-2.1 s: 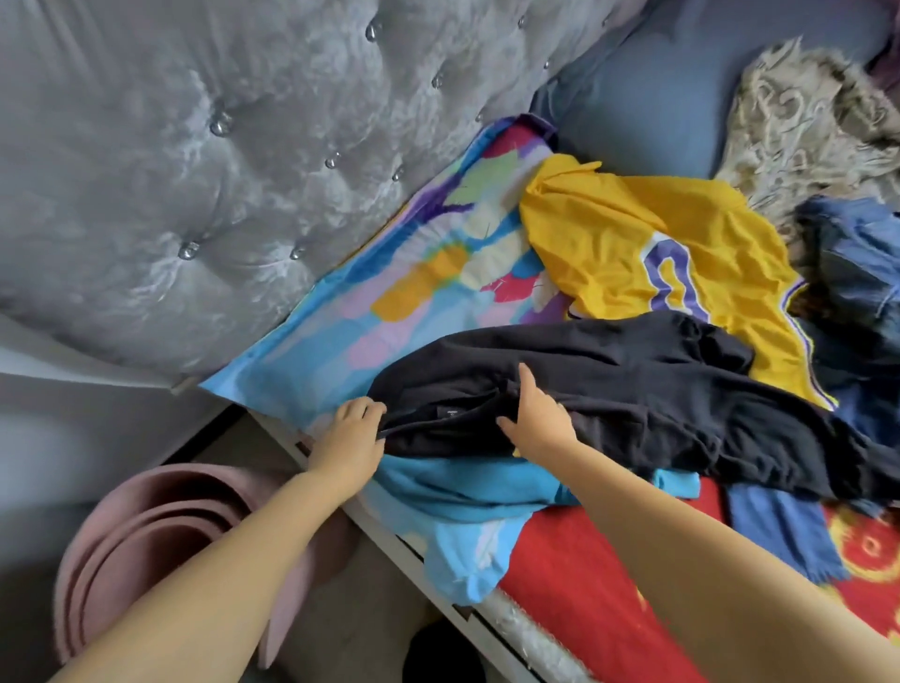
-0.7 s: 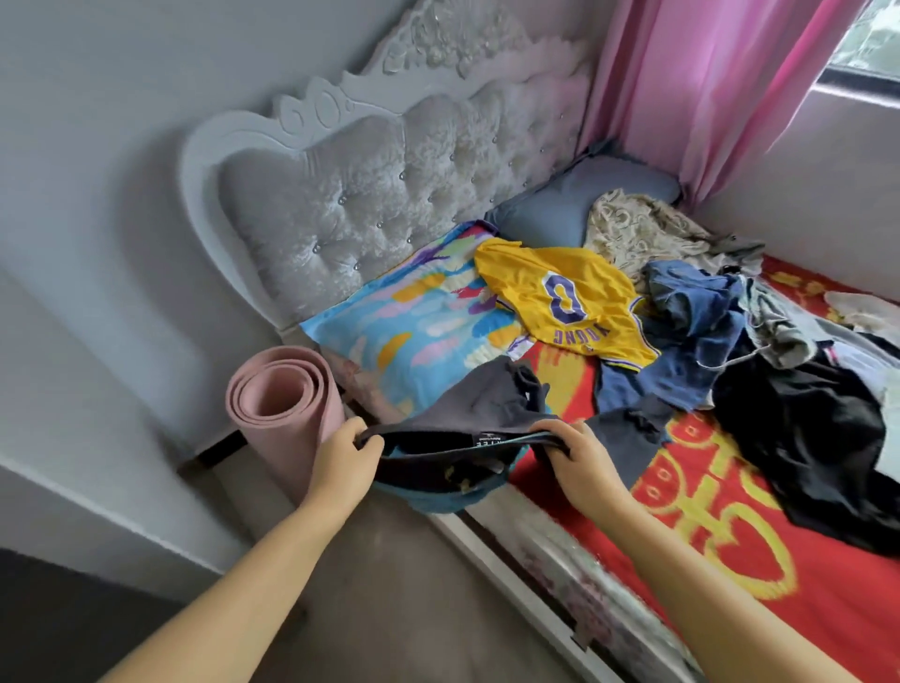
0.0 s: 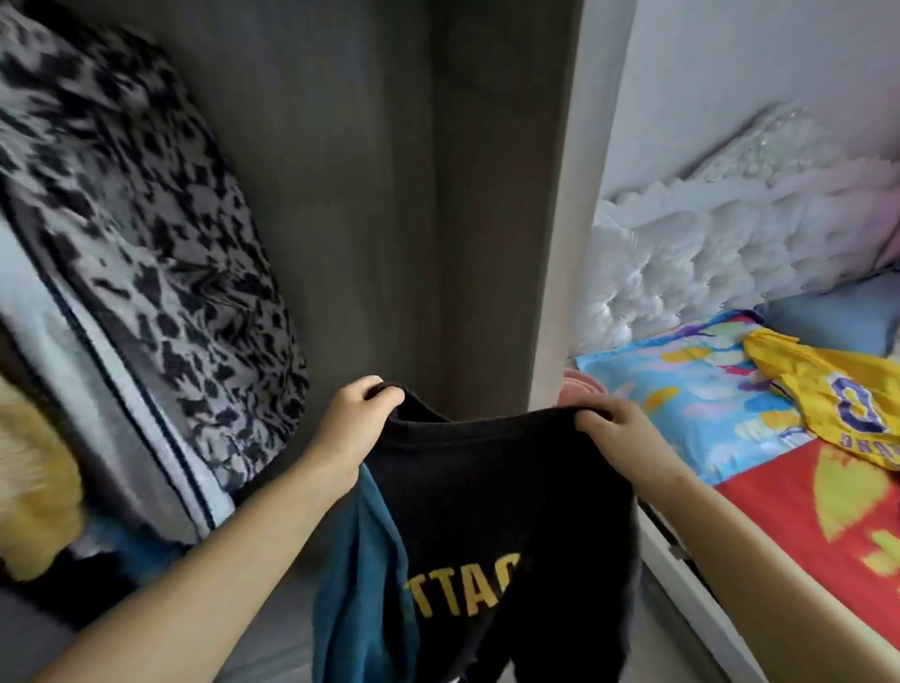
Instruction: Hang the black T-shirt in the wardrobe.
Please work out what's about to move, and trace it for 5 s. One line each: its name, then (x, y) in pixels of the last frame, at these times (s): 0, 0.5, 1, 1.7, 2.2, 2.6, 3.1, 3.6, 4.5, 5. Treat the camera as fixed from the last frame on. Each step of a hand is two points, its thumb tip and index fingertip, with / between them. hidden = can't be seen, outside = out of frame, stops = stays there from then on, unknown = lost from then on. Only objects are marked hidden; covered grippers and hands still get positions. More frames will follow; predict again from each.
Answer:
black T-shirt with teal sleeve and yellow lettering: (478, 549) (339, 430) (358, 343) (297, 363) (290, 385) (347, 392) (339, 358) (209, 206) (101, 243) (75, 221)
blue wire hanger: hidden (437, 22) (457, 15) (390, 137) (300, 159) (325, 267) (308, 216) outside outside outside
left hand: (401, 388)/(394, 402) (286, 251)/(275, 271) (325, 211)/(304, 216) (296, 245)/(294, 226) (268, 258)/(283, 252) (210, 251)/(229, 248) (286, 238)/(300, 233) (154, 59)/(156, 18) (1, 79)/outside (285, 256)/(306, 217)
right hand: (574, 419)/(550, 410) (419, 312)/(407, 326) outside (415, 109)/(414, 114) (380, 157)/(347, 169) (348, 268)/(338, 291) (326, 225)/(308, 221) outside outside/(16, 15) (331, 257)/(343, 229)

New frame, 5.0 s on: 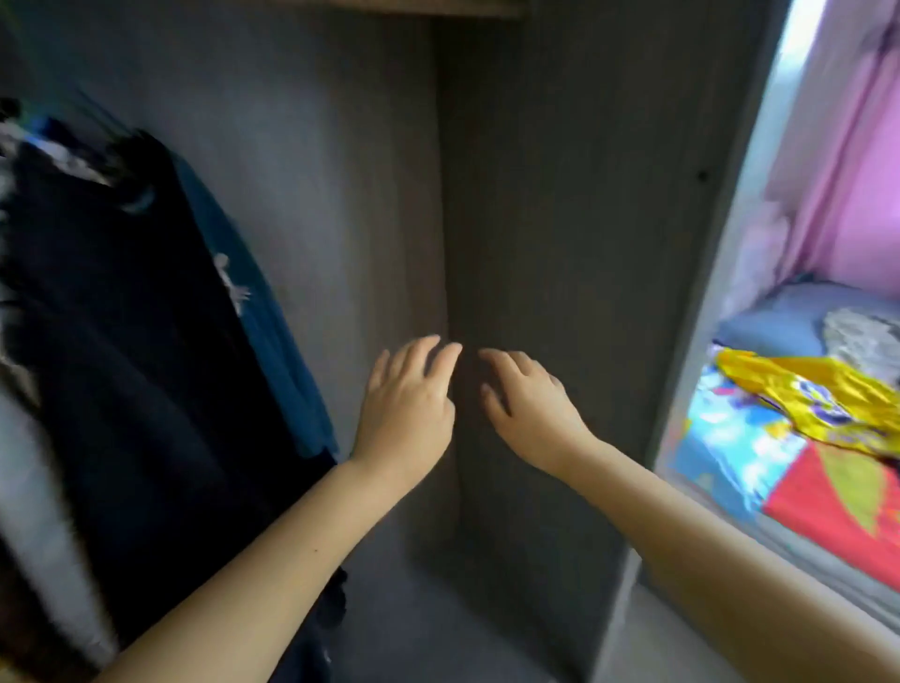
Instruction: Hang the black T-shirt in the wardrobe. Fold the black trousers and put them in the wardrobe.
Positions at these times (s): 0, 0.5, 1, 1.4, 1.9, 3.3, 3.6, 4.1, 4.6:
left hand: (435, 389)/(451, 339) (836, 627)/(856, 585) outside outside outside outside outside outside outside
right hand: (483, 380)/(478, 344) outside outside outside outside outside outside outside outside

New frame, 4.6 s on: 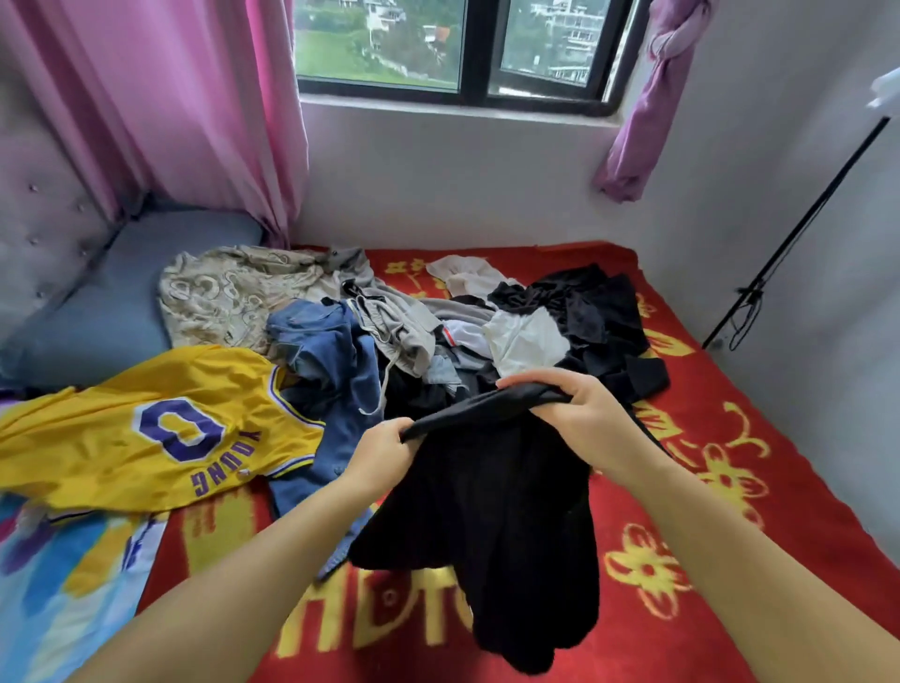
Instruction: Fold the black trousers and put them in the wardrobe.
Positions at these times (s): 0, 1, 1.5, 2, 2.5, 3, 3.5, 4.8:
black trousers with green and purple print: (499, 514) (499, 454) (479, 505) (488, 503) (459, 473) (491, 380) (463, 405) (450, 396)
left hand: (423, 430)/(414, 451) (433, 380)/(423, 410) (484, 354)/(498, 359) (426, 375)/(455, 369) (334, 302)/(357, 298) (305, 222)/(332, 227) (374, 207)/(378, 247) (443, 217)/(453, 207)
right hand: (525, 407)/(495, 389) (588, 303)/(605, 304) (507, 421)/(497, 422) (549, 389)/(531, 395) (605, 373)/(582, 367) (655, 244)/(637, 252) (575, 206)/(588, 248) (577, 407)/(576, 412)

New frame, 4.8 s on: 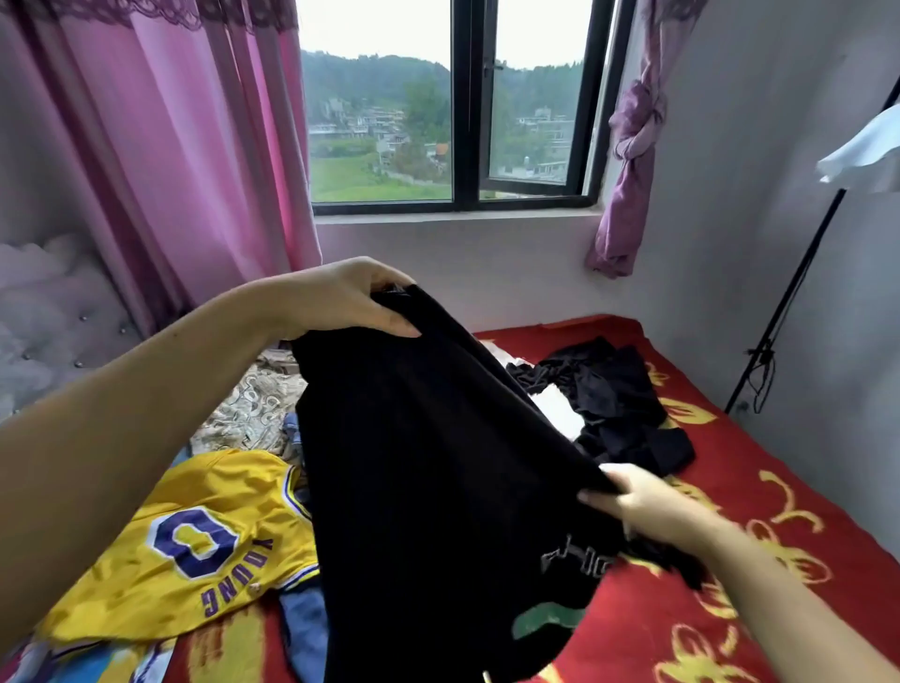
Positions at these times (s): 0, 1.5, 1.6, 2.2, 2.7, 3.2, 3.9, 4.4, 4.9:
black trousers with green and purple print: (443, 500) (499, 598) (497, 600) (521, 585) (510, 623) (498, 605) (519, 609) (519, 627) (541, 656)
left hand: (420, 337)/(431, 326) outside outside outside outside (519, 620)/(507, 609) outside/(544, 669) outside outside
right hand: (580, 498)/(580, 504) (689, 656)/(692, 644) (693, 623)/(708, 617) (735, 589)/(732, 594) outside (552, 505)/(561, 508) (648, 574)/(661, 565) outside/(692, 677) (734, 652)/(744, 653)

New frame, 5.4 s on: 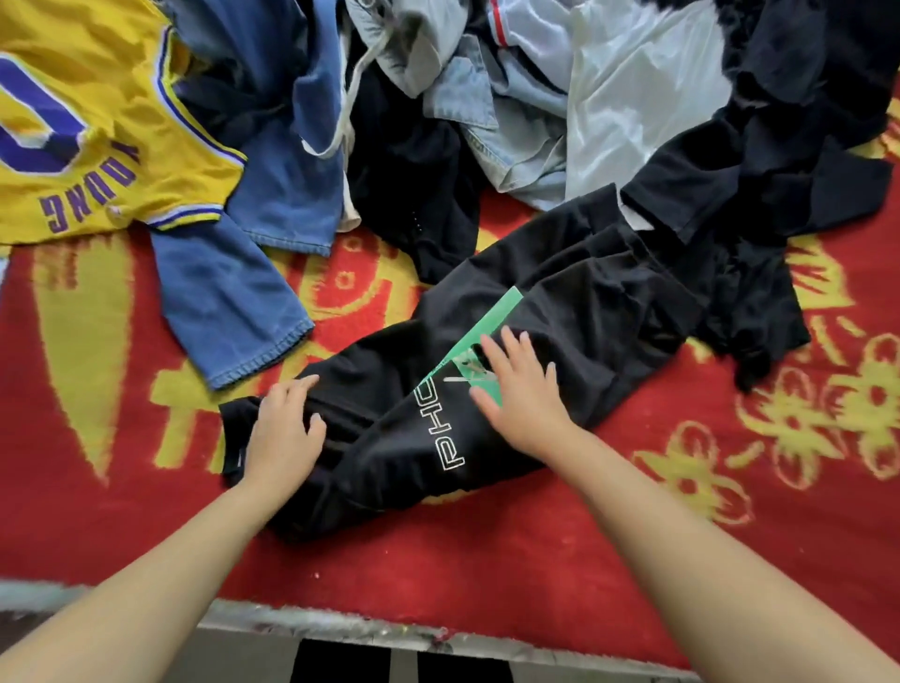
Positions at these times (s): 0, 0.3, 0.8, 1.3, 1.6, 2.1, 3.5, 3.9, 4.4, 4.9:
black trousers with green and purple print: (471, 373) (467, 367) (432, 384) (441, 372) (492, 363) (493, 353) (502, 408) (497, 382) (511, 380) (490, 385)
left hand: (316, 419)/(310, 380) (274, 428)/(254, 411) (197, 455)/(197, 451) (232, 381)/(237, 382) (404, 293)/(416, 305) (353, 408)/(423, 385) (435, 363)/(437, 373) (447, 295)/(433, 304) (475, 310)/(464, 267) (395, 364)/(390, 325)
right hand: (474, 385)/(491, 333) (443, 445)/(455, 397) (329, 569)/(315, 484) (326, 530)/(299, 465) (473, 458)/(471, 440) (362, 460)/(421, 400) (570, 426)/(558, 398) (566, 344)/(595, 313) (589, 377)/(620, 347) (515, 385)/(532, 346)

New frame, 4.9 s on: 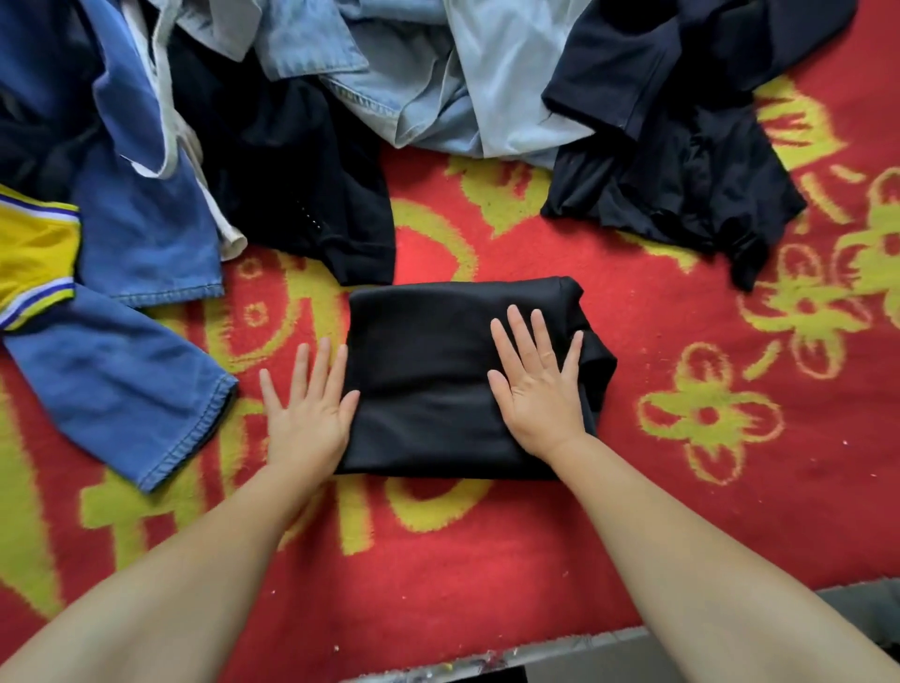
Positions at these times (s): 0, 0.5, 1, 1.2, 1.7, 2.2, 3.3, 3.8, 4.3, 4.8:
black trousers with green and purple print: (464, 377) (464, 371) (460, 362) (390, 412) outside outside outside outside outside outside
left hand: (352, 388)/(332, 345) (411, 455)/(464, 394) (358, 406)/(439, 329) (255, 459)/(347, 351) outside unknown
right hand: (492, 370)/(497, 319) (526, 479)/(493, 395) (549, 399)/(482, 333) (508, 415)/(400, 345) outside outside outside outside outside outside

